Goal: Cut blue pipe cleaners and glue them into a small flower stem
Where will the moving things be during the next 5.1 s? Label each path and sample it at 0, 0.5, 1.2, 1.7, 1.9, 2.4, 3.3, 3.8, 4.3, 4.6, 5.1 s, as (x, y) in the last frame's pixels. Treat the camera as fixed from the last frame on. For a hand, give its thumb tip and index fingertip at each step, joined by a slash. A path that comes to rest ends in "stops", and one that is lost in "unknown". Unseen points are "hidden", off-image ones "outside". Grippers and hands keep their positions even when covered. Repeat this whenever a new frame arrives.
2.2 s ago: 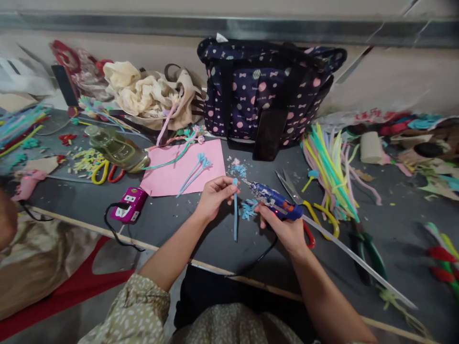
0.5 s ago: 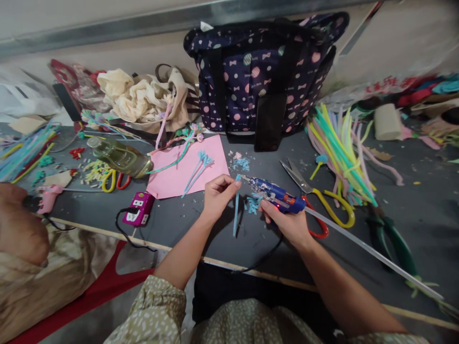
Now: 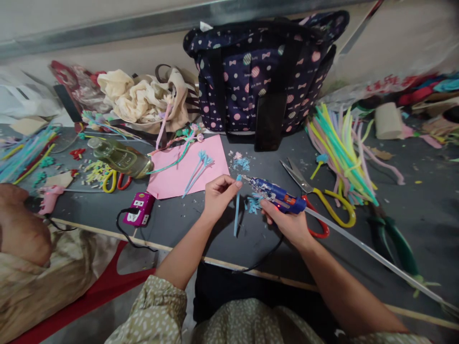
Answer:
blue hot glue gun: (278, 196) (278, 196) (279, 197) (281, 198) (282, 198) (281, 198) (279, 199) (276, 197) (274, 186) (268, 188) (266, 187)
blue pipe cleaner stem: (237, 204) (238, 204) (238, 204) (238, 204) (238, 204) (237, 204) (238, 203) (240, 203) (232, 199) stops
left hand: (241, 183)/(236, 190) (241, 184)/(237, 190) (242, 183)/(237, 191) (241, 183)/(236, 190) (242, 184)/(237, 190) (242, 184)/(237, 191) (242, 184)/(238, 191) (241, 183)/(237, 189) (233, 176)/(229, 181) (235, 178)/(230, 181) (239, 181)/(235, 182)
right hand: (260, 201)/(265, 211) (260, 202)/(267, 212) (260, 203)/(267, 212) (264, 202)/(263, 210) (264, 202)/(265, 211) (262, 203)/(266, 213) (260, 205)/(268, 216) (259, 203)/(266, 214) (264, 197)/(266, 195) stops

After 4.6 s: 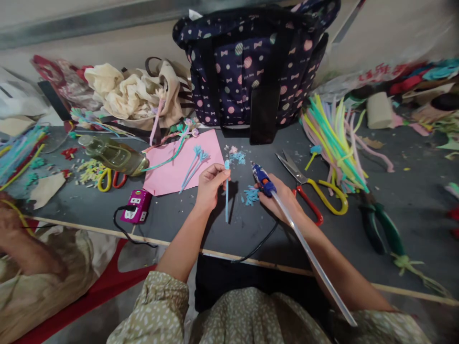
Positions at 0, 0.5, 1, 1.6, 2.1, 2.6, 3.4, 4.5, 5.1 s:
blue hot glue gun: (263, 181) (261, 180) (281, 173) (284, 174) (286, 175) (284, 173) (280, 174) (278, 177) (273, 187)
blue pipe cleaner stem: (227, 191) (228, 192) (230, 198) (232, 200) (233, 199) (234, 201) (235, 201) (231, 186) (230, 185)
left hand: (230, 171)/(226, 174) (234, 174)/(230, 176) (246, 185)/(243, 186) (249, 188)/(247, 189) (249, 189)/(247, 190) (252, 192)/(249, 194) (252, 195)/(250, 196) (238, 176)/(237, 178) (236, 174)/(236, 178)
right hand: (261, 194)/(260, 187) (259, 192)/(260, 189) (262, 183)/(267, 183) (264, 183)/(265, 181) (265, 183)/(265, 182) (265, 184)/(267, 181) (262, 185)/(265, 182) (265, 183)/(263, 191) (259, 191)/(260, 197)

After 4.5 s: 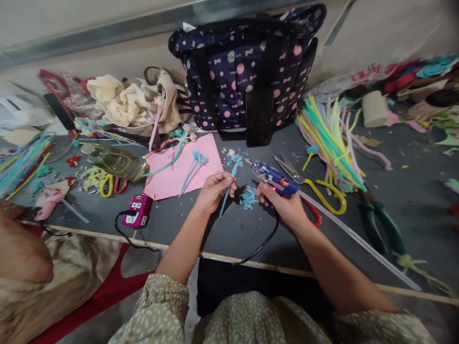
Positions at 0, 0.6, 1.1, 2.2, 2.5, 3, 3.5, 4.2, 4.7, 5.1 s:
blue hot glue gun: (274, 179) (269, 188) (271, 187) (271, 188) (270, 188) (268, 188) (264, 178) (265, 177) (270, 175) (273, 177)
right hand: (261, 185)/(260, 192) (255, 193)/(257, 199) (254, 194)/(258, 199) (252, 196)/(259, 202) (251, 197)/(260, 203) (251, 195)/(258, 201) (259, 192)/(260, 188) (259, 191)/(262, 188) (260, 187)/(258, 184) (257, 186)/(260, 185)

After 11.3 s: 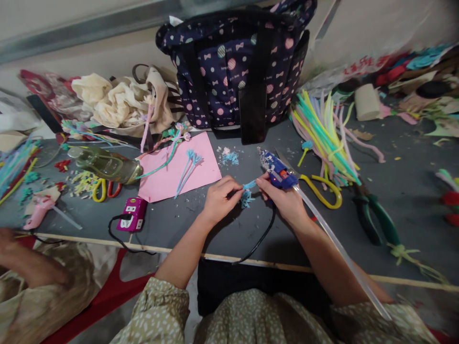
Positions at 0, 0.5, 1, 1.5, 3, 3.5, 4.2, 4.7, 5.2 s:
blue hot glue gun: (278, 171) (279, 172) (274, 176) (265, 186) (264, 185) (265, 186) (263, 188) stops
blue pipe cleaner stem: (234, 193) (234, 194) (224, 189) (218, 184) (222, 188) stops
left hand: (244, 191)/(243, 194) (245, 192)/(243, 194) (231, 178)/(229, 182) (222, 174)/(223, 177) (231, 175)/(230, 178) stops
right hand: (259, 179)/(263, 182) (258, 180)/(263, 183) (259, 182)/(255, 184) (253, 194)/(253, 191) (252, 195)/(255, 195) stops

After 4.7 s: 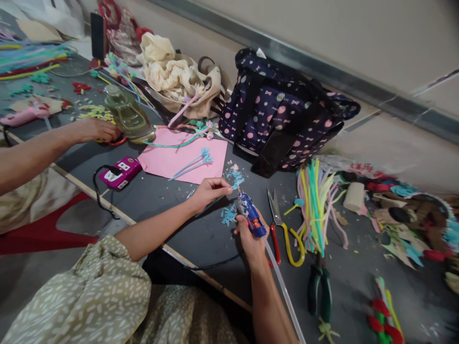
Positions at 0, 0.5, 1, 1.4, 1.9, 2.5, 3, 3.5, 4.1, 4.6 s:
blue hot glue gun: (251, 216) (250, 215) (249, 215) (251, 214) (258, 207) (243, 206) (261, 207) (267, 209) stops
blue pipe cleaner stem: (219, 198) (220, 196) (219, 196) (220, 194) (217, 191) (214, 192) (218, 197) (225, 207) stops
left hand: (233, 190)/(229, 193) (233, 190)/(230, 193) (234, 190)/(230, 193) (232, 188)/(230, 189) (230, 184)/(226, 184) (228, 182)/(224, 184) (231, 189)/(228, 190) (237, 203)/(235, 203) (236, 204)/(233, 203) (239, 207)/(236, 207)
right hand: (238, 216)/(242, 218) (237, 216)/(241, 218) (236, 217)/(240, 216) (237, 215)/(240, 217) (246, 210)/(249, 212) (237, 218)/(241, 213) (244, 210)/(248, 209) (248, 208)/(250, 209) (250, 207)/(250, 208) (253, 207)/(256, 208)

